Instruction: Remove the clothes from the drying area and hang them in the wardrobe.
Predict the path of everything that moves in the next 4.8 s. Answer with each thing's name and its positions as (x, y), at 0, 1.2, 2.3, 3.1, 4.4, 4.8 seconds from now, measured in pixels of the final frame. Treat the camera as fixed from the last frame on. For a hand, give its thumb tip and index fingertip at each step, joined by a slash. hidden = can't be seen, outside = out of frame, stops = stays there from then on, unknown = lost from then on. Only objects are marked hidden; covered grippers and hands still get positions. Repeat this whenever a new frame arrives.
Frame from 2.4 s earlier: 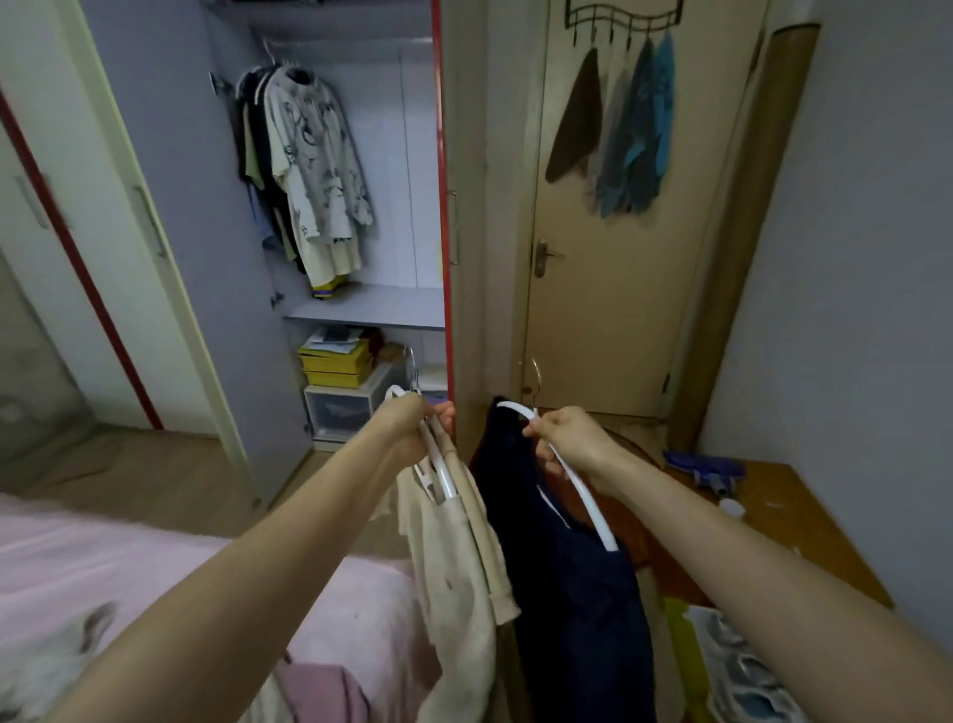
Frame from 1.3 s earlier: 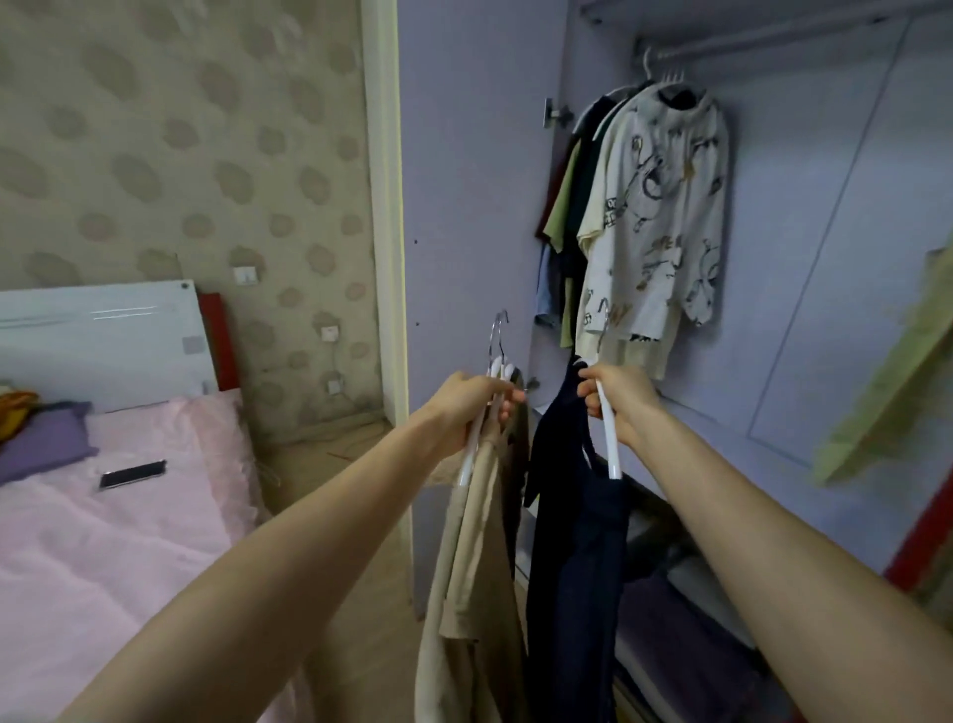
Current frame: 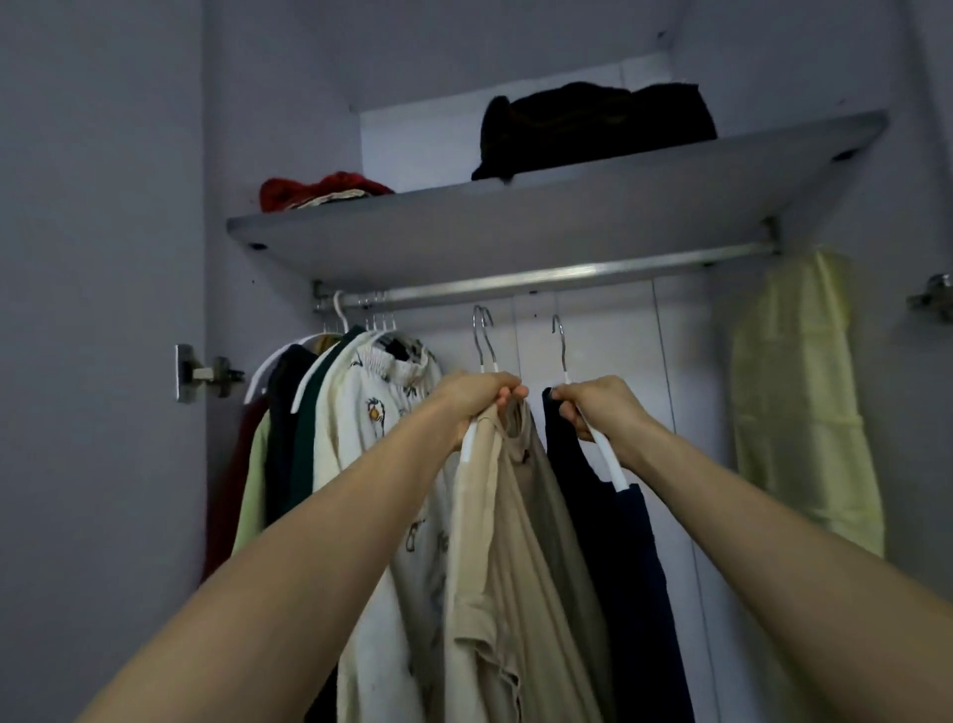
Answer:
beige tops on hangers: (514, 574) (453, 419) (417, 425) (400, 477) hidden hidden
navy sweater on hanger: (625, 581) (525, 428) (495, 423) (438, 455) hidden hidden
left hand: (517, 386)/(519, 393) (461, 317)/(457, 321) (403, 328)/(403, 331) (430, 338)/(433, 340) unknown
right hand: (560, 400)/(553, 406) (506, 329)/(502, 330) (466, 313)/(465, 312) (464, 348)/(465, 361) unknown

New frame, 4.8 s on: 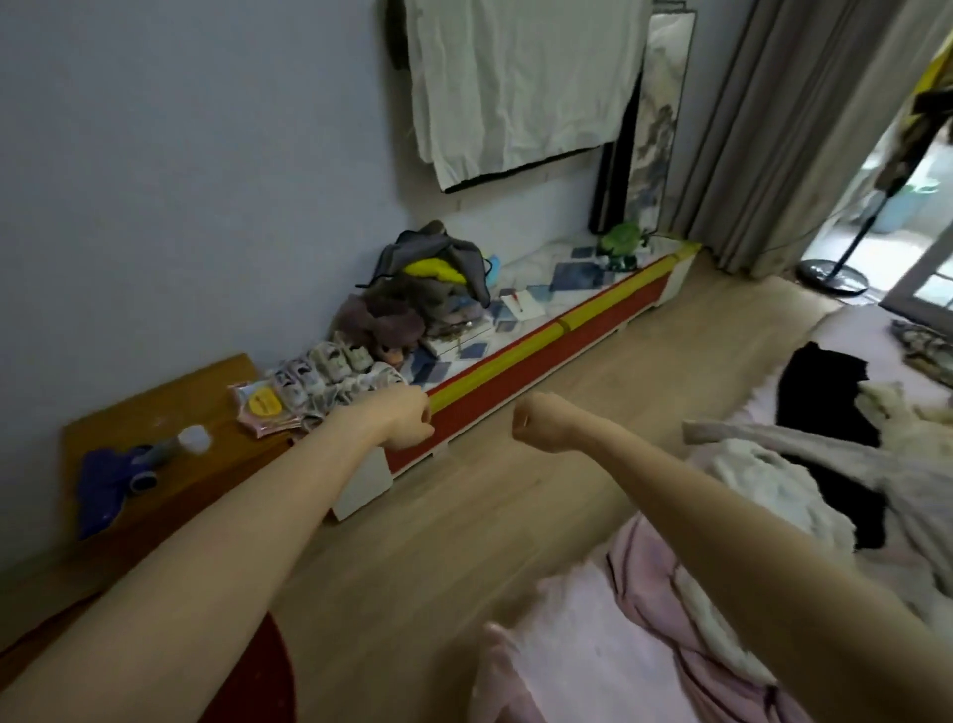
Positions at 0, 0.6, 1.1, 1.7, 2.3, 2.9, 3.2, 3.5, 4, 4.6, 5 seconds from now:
floral garment on hanger: (926, 350) (926, 350) (926, 350) (926, 350) (926, 350) (926, 350) (926, 350) (926, 350) (926, 350) outside outside
left hand: (430, 427)/(418, 436) (570, 251)/(567, 256) (681, 218)/(679, 224) (833, 173)/(833, 181) outside outside outside outside outside outside outside
right hand: (515, 428)/(517, 429) (624, 306)/(626, 316) (731, 255)/(729, 266) (854, 214)/(849, 223) outside outside outside outside outside outside outside

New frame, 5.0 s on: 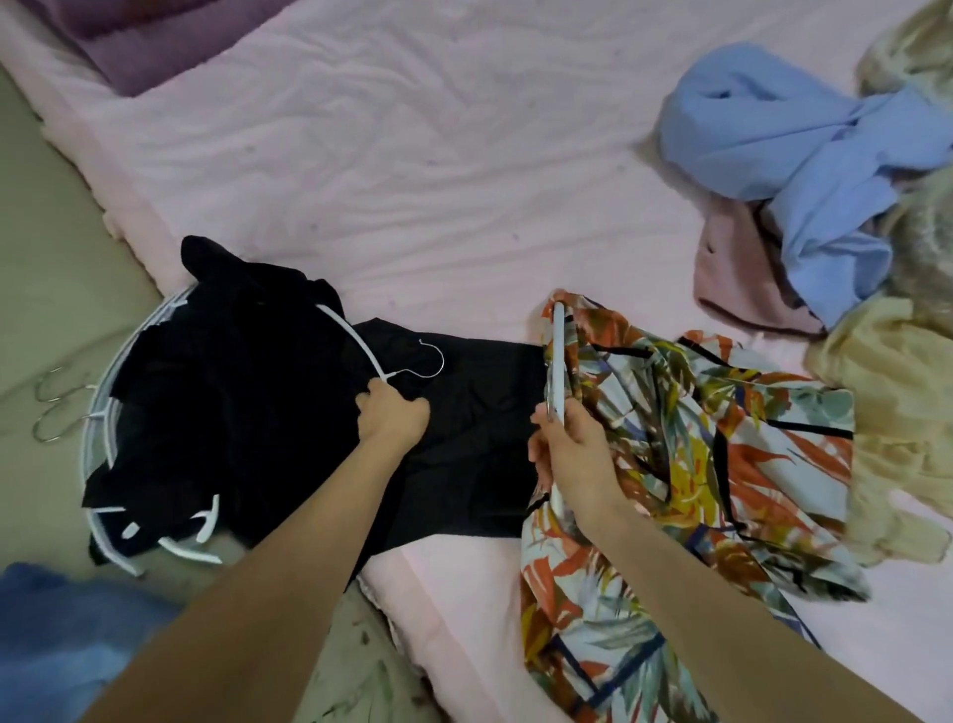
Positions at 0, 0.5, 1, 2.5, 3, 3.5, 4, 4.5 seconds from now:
floral garment on hanger: (677, 484) (684, 484) outside (329, 518) (309, 409) (294, 378) (316, 386) (220, 488)
black top on hanger: (283, 380) (291, 399) (158, 324) (230, 472) (226, 447) (207, 451) (220, 472) (146, 417)
black garments on two hangers: (454, 440) (454, 440) (454, 440) (454, 440) (253, 404) (230, 399) (235, 412) (118, 445)
left hand: (413, 405)/(380, 390) (376, 346)/(384, 372) unknown
right hand: (542, 405)/(539, 426) (556, 404)/(546, 421) (573, 66)/(506, 146) (147, 281)/(155, 297) (176, 342)/(171, 353) (157, 337)/(164, 341) (172, 347)/(172, 350) outside

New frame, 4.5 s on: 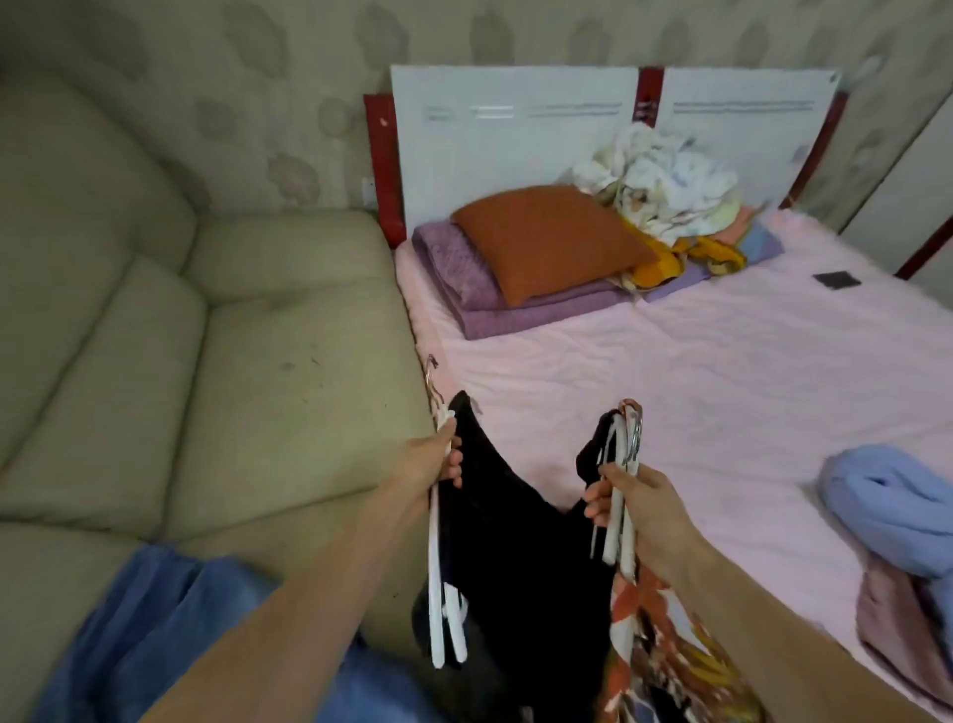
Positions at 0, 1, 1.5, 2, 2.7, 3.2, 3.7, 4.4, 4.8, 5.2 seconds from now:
floral garment on hanger: (670, 648) outside outside outside outside outside outside outside outside outside
black top on hanger: (588, 581) outside outside (394, 652) (367, 651) (383, 644) (453, 609) (470, 586) (474, 583) (506, 616)
black garments on two hangers: (506, 574) (518, 717) outside outside outside outside (350, 714) (391, 703) (395, 711) (371, 721)
blue jeans on wooden hanger: (194, 634) (194, 634) (194, 634) (194, 634) outside outside (183, 679) (233, 672) (237, 673) (228, 697)
left hand: (456, 416)/(461, 444) (573, 425)/(606, 483) (419, 642)/(399, 643) outside outside outside (226, 691)/(240, 722) (286, 704)/(232, 655) (264, 687)/(264, 699) (243, 610)/(224, 642)
right hand: (604, 466)/(600, 473) (632, 375)/(592, 407) (376, 583)/(355, 596) (196, 717)/outside outside (192, 653)/(185, 669) (330, 616)/(327, 626) (360, 651)/(360, 647) (374, 642)/(374, 643) (380, 607)/(380, 621)

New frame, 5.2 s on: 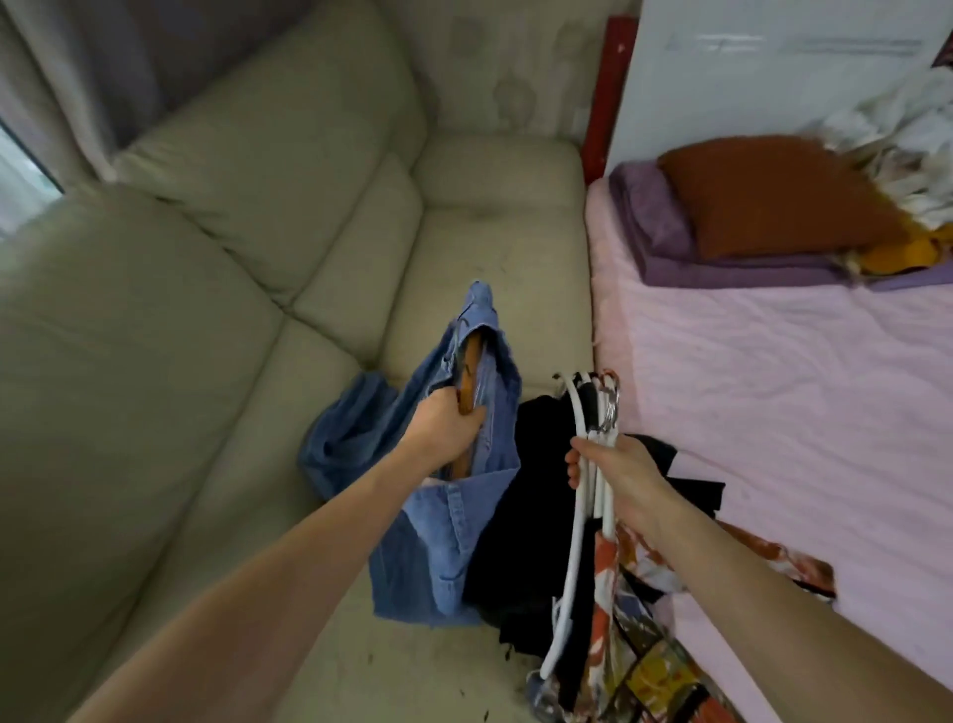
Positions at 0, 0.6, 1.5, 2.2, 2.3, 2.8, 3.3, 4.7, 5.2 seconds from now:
floral garment on hanger: (655, 626) outside hidden hidden hidden hidden hidden hidden hidden
black garments on two hangers: (529, 529) outside hidden hidden hidden hidden hidden hidden hidden
blue jeans on wooden hanger: (432, 477) (547, 506) hidden hidden hidden hidden hidden hidden hidden
left hand: (483, 406)/(472, 419) (826, 392)/(758, 438) unknown
right hand: (572, 442)/(573, 449) (888, 548)/(896, 567) unknown

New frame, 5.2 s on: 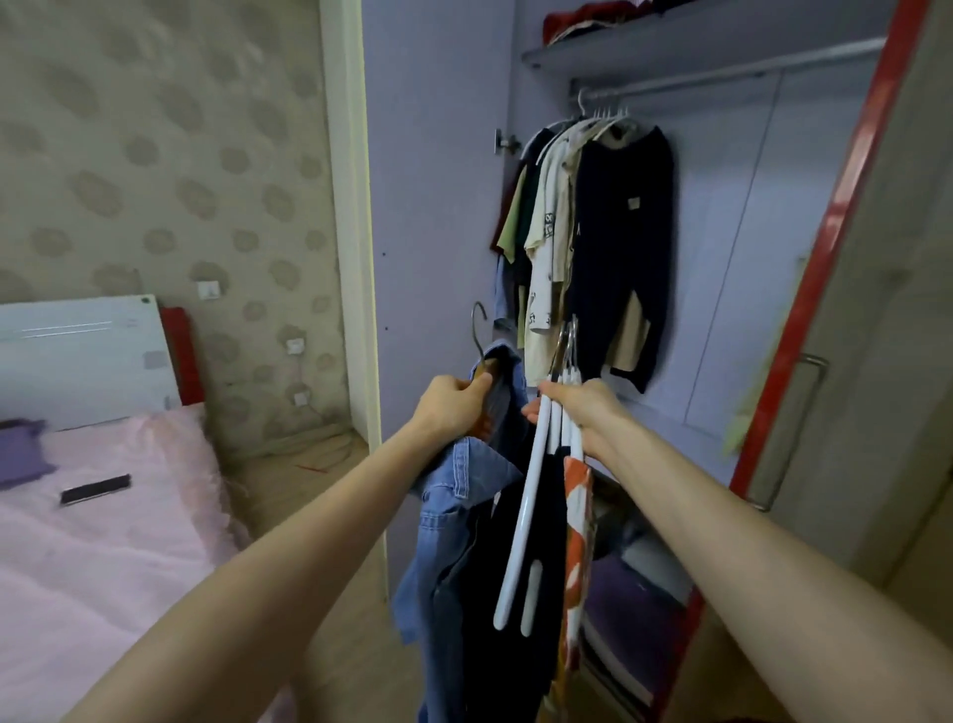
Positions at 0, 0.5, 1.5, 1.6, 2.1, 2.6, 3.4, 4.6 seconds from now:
floral garment on hanger: (575, 566) (554, 439) (658, 256) (659, 250) (663, 208) (678, 206) (689, 203) (698, 184)
black top on hanger: hidden hidden (649, 245) (650, 240) (654, 207) (669, 205) (680, 205) (681, 187)
black garments on two hangers: (514, 596) (507, 452) (620, 263) (622, 258) (633, 219) (643, 213) (654, 202) (652, 188)
blue jeans on wooden hanger: (451, 537) (477, 414) (604, 246) (607, 237) (627, 188) (632, 191) (639, 176) (639, 176)
left hand: (489, 371)/(486, 409) (519, 295)/(515, 322) (632, 174)/(627, 194) (635, 160)/(629, 180) (649, 104)/(644, 116) (649, 114)/(643, 121) (679, 115)/(673, 122) (676, 92)/(672, 104)
right hand: (539, 391)/(542, 399) (547, 313)/(560, 321) (651, 173)/(650, 177) (653, 163)/(654, 167) (665, 122)/(662, 125) (671, 128)/(674, 128) (682, 122)/(676, 124) (696, 94)/(691, 99)

